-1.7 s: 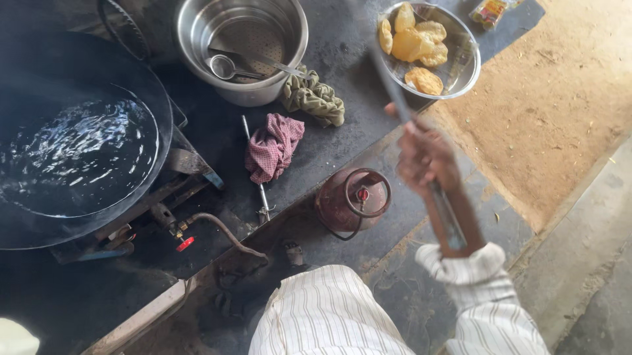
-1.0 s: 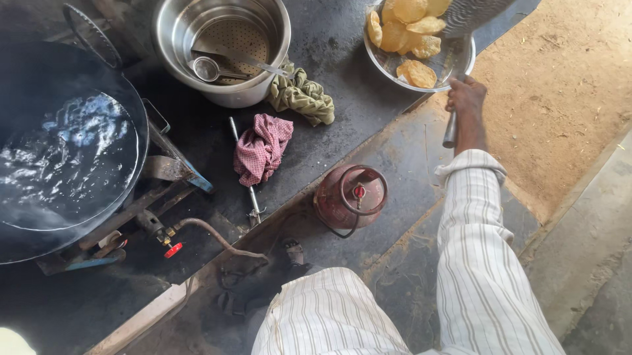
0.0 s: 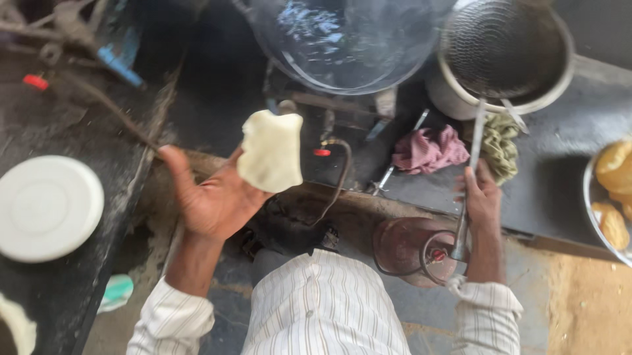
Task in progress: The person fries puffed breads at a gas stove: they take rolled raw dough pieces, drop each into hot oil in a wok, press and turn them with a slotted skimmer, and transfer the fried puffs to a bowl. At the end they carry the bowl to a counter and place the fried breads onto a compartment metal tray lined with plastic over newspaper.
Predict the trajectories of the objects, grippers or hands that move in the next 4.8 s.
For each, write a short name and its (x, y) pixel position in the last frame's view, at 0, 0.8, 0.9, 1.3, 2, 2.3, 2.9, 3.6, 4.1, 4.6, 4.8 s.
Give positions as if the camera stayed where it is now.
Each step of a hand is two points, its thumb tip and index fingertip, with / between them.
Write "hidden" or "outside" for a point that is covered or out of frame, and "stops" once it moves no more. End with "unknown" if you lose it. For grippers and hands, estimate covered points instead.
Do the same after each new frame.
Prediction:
long-handled slotted metal skimmer: (494, 71) (477, 66) stops
flat round dough piece (puri): (271, 151) (382, 86) (396, 44) (373, 44) (370, 15) stops
flat round dough piece (puri): hidden hidden hidden hidden hidden hidden outside outside (0, 339) outside outside
left hand: (160, 153)/(267, 131) (152, 169)/(246, 145) (144, 192)/(233, 166) (123, 283)/(189, 247) (146, 328)/(202, 273) (138, 347)/(194, 286) outside/(83, 315) (48, 342)/(18, 335) (58, 312)/(32, 310) outside/(24, 332) outside
right hand: (467, 165)/(469, 156) (361, 70)/(361, 61) (371, 26)/(373, 17) (367, 24)/(363, 16) (325, 131)/(325, 137) (325, 130)/(322, 136) (208, 181)/(212, 182) (46, 302)/(59, 290) (44, 304)/(44, 291) (19, 296)/(17, 290) (34, 297)/(35, 293)

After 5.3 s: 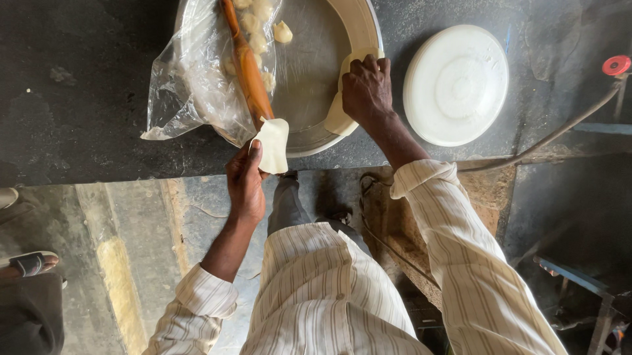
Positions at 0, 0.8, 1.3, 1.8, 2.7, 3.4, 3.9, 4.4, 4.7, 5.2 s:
flat round dough piece (puri): (340, 112) (339, 124) (575, 288) outside outside stops
flat round dough piece (puri): (273, 145) (277, 141) (357, 171) (426, 247) outside outside outside stops
left hand: (255, 145)/(268, 138) (255, 138)/(269, 128) (334, 155)/(345, 149) (410, 222)/(413, 226) outside (595, 297)/(581, 301) outside outside outside outside
right hand: (348, 90)/(350, 87) (340, 116)/(343, 113) (584, 293)/(583, 283) outside outside outside outside outside outside outside

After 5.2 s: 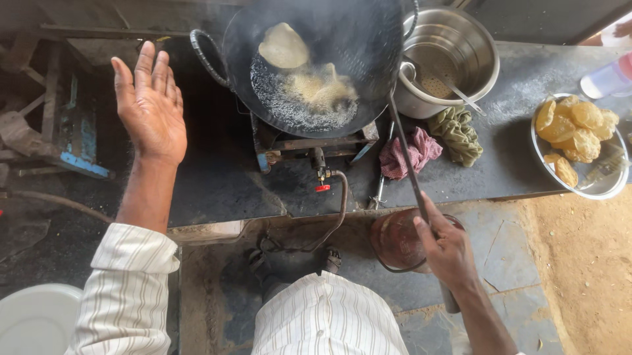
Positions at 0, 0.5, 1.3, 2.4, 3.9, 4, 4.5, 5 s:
long-handled slotted metal skimmer: (370, 59) (348, 77) (376, 57) (378, 67) (358, 67) (352, 67) (399, 48) (365, 62)
left hand: (111, 69)/(151, 43) (110, 70)/(148, 42) (114, 69)/(152, 42) (105, 80)/(143, 52) (96, 83)/(139, 56) (96, 84)/(138, 56) (93, 89)/(133, 58) (93, 89)/(135, 59)
right hand: (418, 223)/(425, 193) (422, 260)/(428, 228) (424, 249)/(430, 216) (425, 253)/(432, 224) (458, 247)/(460, 219) (457, 246)/(457, 218) (456, 220)/(461, 192) (440, 229)/(443, 201)

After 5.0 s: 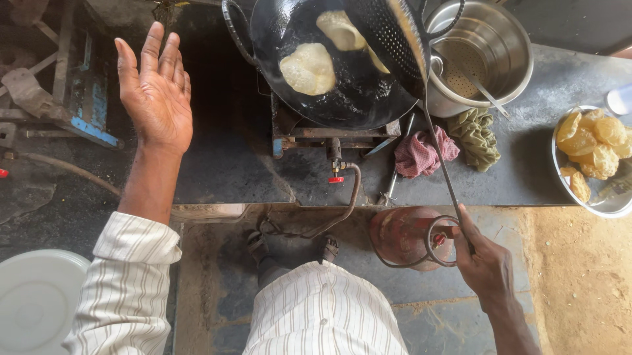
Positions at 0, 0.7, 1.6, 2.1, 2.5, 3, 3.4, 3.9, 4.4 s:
long-handled slotted metal skimmer: (400, 51) (409, 41) (392, 46) (442, 35) (432, 36) (418, 35) (407, 33) (370, 41) (432, 54)
flat round dough piece (puri): (378, 61) (378, 61) (378, 61) (378, 61) (378, 61) (378, 61) (319, 64) (342, 70) (342, 70)
left hand: (116, 53)/(160, 24) (118, 56)/(162, 25) (118, 69)/(163, 39) (126, 73)/(170, 43) (122, 75)/(168, 45) (120, 78)/(165, 48) (117, 76)/(162, 47) (118, 76)/(166, 47) (114, 82)/(161, 52)
right hand: (456, 234)/(463, 206) (431, 216)/(441, 189) (421, 242)/(430, 209) (443, 226)/(456, 200) (436, 216)/(449, 189) (425, 198)/(434, 171) (424, 220)/(430, 189) (412, 220)/(421, 190) (445, 235)/(456, 208)

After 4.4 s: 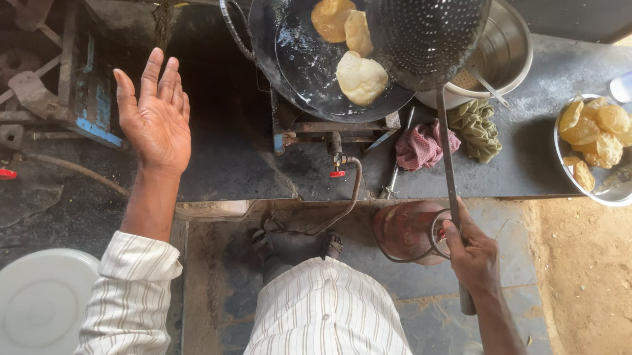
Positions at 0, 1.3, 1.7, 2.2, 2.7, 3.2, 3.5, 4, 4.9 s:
long-handled slotted metal skimmer: (430, 44) (347, 53) (351, 36) (412, 14) (435, 31) (370, 33) (386, 45) (369, 39) (352, 40)
flat round dough piece (puri): (361, 78) (298, 86) (307, 70) stops
left hand: (114, 79)/(160, 50) (160, 49)/(184, 23) (158, 50)/(184, 25) (156, 56)/(182, 31) (148, 58)/(179, 35) (157, 61)/(187, 37) (148, 68)/(179, 44) (150, 70)/(180, 45) (152, 74)/(182, 47)
right hand: (447, 226)/(458, 199) (409, 242)/(413, 210) (406, 215)/(412, 185) (432, 189)/(445, 160) (457, 218)/(466, 191) (418, 212)/(426, 182) (438, 229)/(442, 199) (423, 225)/(429, 192) (418, 210)/(423, 177)

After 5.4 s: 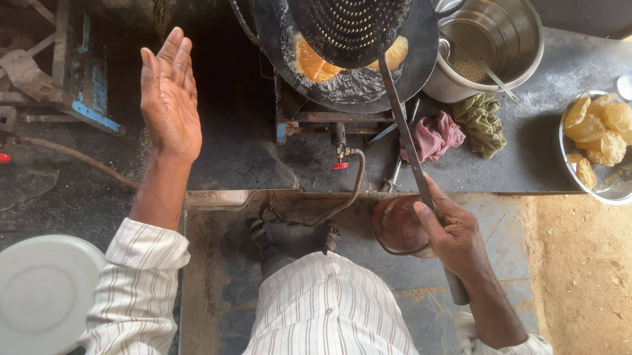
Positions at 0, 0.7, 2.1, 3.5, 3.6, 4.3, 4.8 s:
long-handled slotted metal skimmer: (354, 30) (387, 23) (437, 21) (376, 32) (377, 33) (370, 31) (385, 30)
right hand: (419, 208)/(425, 174) (440, 212)/(448, 179) (455, 197)/(464, 166) (421, 230)/(428, 197) (421, 228)/(429, 196) (419, 232)/(426, 199) (424, 228)/(432, 195)

